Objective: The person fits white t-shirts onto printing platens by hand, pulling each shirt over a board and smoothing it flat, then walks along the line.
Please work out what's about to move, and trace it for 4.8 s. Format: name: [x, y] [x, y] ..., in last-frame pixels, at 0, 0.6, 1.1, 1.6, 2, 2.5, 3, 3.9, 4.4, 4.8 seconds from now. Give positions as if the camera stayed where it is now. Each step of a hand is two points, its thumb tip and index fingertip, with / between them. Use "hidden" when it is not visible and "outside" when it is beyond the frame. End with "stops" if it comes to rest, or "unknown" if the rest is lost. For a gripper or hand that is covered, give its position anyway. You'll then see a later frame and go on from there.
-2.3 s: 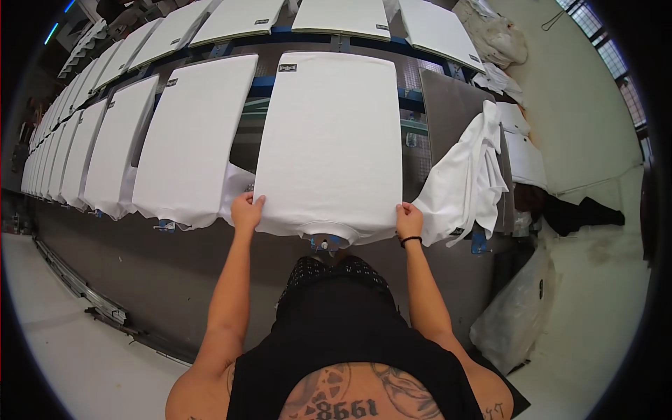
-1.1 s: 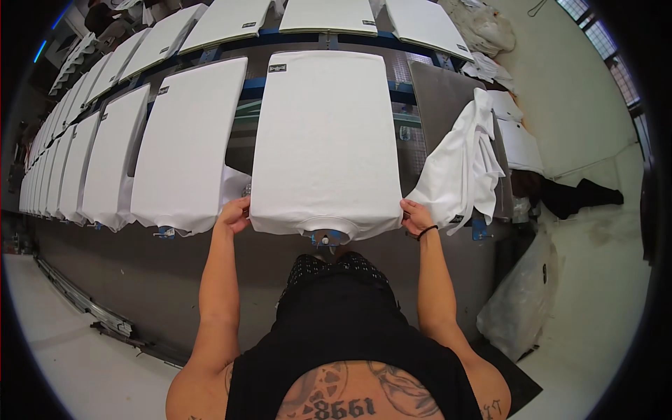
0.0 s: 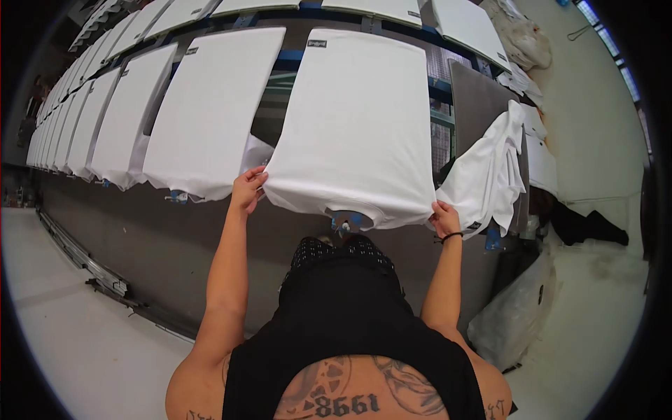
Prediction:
white t-shirt with black label: [355, 128] [355, 125] [359, 127] [359, 122] [361, 111] [361, 108] [361, 107] [357, 117] stops
left hand: [266, 174]/[265, 168] [337, 217]/[338, 208] [329, 206]/[326, 194] [285, 157]/[280, 149] [308, 30]/[309, 24] [313, 26]/[310, 30] [314, 29]/[312, 28] [352, 77]/[359, 64] [309, 141]/[304, 114] [346, 84]/[334, 67]
right hand: [433, 201]/[431, 199] [360, 216]/[362, 211] [391, 210]/[394, 201] [422, 191]/[419, 188] [430, 55]/[432, 51] [428, 51]/[428, 55] [424, 55]/[427, 52] [387, 124]/[389, 101] [389, 214]/[406, 191] [390, 190]/[407, 166]

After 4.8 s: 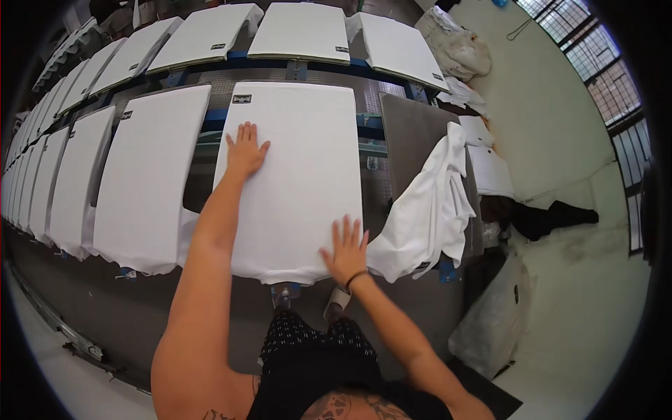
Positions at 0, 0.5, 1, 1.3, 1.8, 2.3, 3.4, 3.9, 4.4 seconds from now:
white t-shirt with black label: [428, 210] [428, 210] [425, 205] [424, 206] [431, 202] [425, 198] outside outside [403, 395]
left hand: [269, 144]/[256, 126] [327, 239]/[320, 213] [324, 116]/[309, 100] [393, 132]/[386, 115] [423, 237]/[428, 233] [400, 237]/[392, 234] unknown
right hand: [325, 251]/[340, 224] [439, 266]/[445, 252] [458, 223]/[468, 206] [468, 210]/[472, 202] [502, 221]/[492, 218] [489, 245]/[495, 236] outside outside [451, 387]/[448, 389]

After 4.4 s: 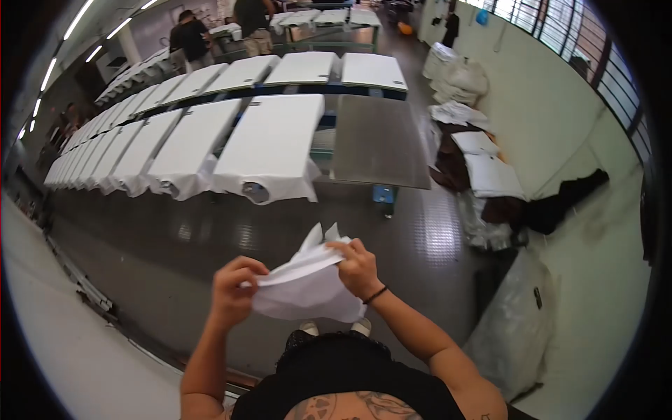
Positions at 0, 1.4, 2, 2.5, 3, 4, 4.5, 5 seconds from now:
white t-shirt with black label: [304, 283] [440, 181] [476, 196] [481, 203] [464, 198] [435, 200] [438, 193] [448, 194]
long white thread: hidden [412, 145] [408, 152] [407, 159] hidden hidden hidden hidden
left hand: [251, 289]/[260, 282] [414, 180]/[412, 182] [410, 182]/[407, 183] [407, 199]/[404, 202] [317, 326]/[301, 323] [369, 165]/[365, 163] stops
right hand: [342, 260]/[338, 261] [458, 210]/[455, 212] [478, 215]/[475, 218] [480, 220]/[477, 221] [472, 211]/[469, 212] [449, 215]/[446, 215] [451, 210]/[447, 211] [460, 209]/[456, 210]

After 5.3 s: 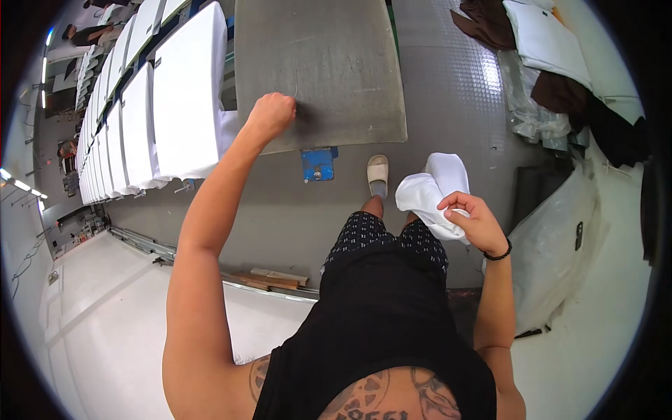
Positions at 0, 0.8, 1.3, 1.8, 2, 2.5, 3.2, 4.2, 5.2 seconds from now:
white t-shirt with black label: [433, 193] [391, 188] [402, 193] [419, 187] [424, 184] [440, 182] [449, 180] [445, 185] [419, 178]
left hand: [290, 109]/[286, 110] [291, 112]/[287, 111] [287, 109]/[285, 106] [292, 113]/[287, 112] [293, 112]/[287, 112] [290, 109]/[286, 108] [284, 106]/[282, 110] [294, 106]/[286, 107] [352, 232]/[352, 213]
right hand: [447, 214]/[442, 210] [409, 214]/[405, 210] [415, 215]/[409, 210] [432, 209]/[426, 205] [441, 207]/[434, 203] [458, 204]/[452, 200] [467, 205]/[460, 201] [462, 205]/[455, 200] [439, 206]/[430, 198]

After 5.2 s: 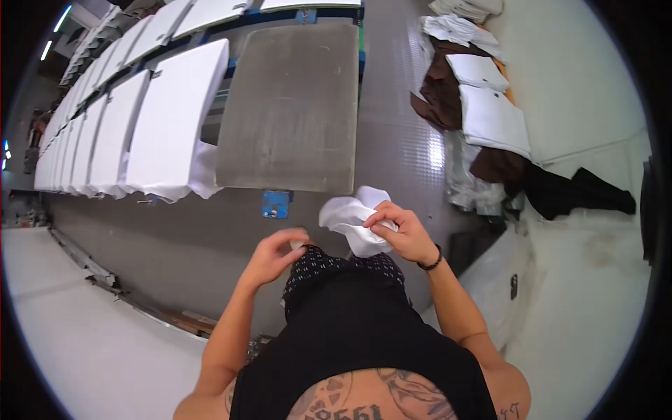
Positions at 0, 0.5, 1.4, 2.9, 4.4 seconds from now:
white t-shirt with black label: [359, 218] [377, 257] [284, 240] [301, 106] [301, 106]
left hand: [300, 259]/[301, 243] [297, 243]/[297, 240] [204, 247]/[204, 226] [238, 34]/[239, 32] [226, 79]/[226, 81]
right hand: [375, 233]/[368, 227] [439, 313]/[430, 305] [346, 247]/[345, 235] [379, 36]/[378, 37] [374, 79]/[377, 80]

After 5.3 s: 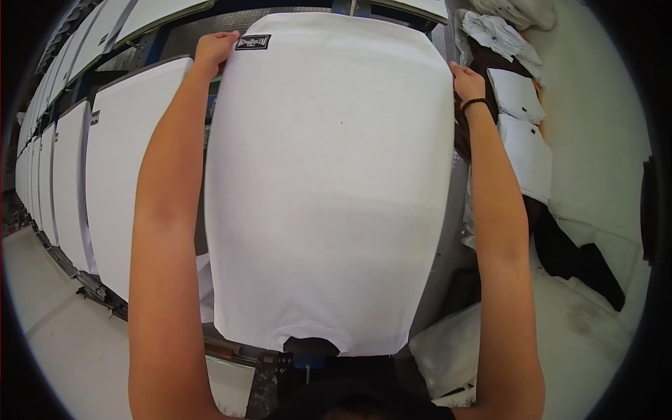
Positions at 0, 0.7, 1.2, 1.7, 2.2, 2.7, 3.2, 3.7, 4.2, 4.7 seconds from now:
white t-shirt with black label: [328, 178] [320, 220] [324, 225] [316, 236] [315, 279] [310, 298] [311, 307] [310, 290] [310, 264] [324, 222]
left hand: [241, 32]/[238, 38] [217, 319]/[224, 312] [213, 306]/[216, 304] [222, 319]/[224, 315] [216, 330]/[216, 331] [223, 340]/[221, 341] [224, 344]/[213, 335] [218, 305]/[227, 303] [220, 298]/[222, 294] [232, 98]/[226, 95]
right hand: [452, 61]/[451, 69] [413, 325]/[409, 320] [405, 327]/[413, 312] [402, 328]/[403, 328] [404, 346]/[404, 347] [399, 351]/[400, 351] [404, 353]/[413, 348] [402, 325]/[396, 319] [409, 317]/[411, 312] [437, 144]/[450, 131]

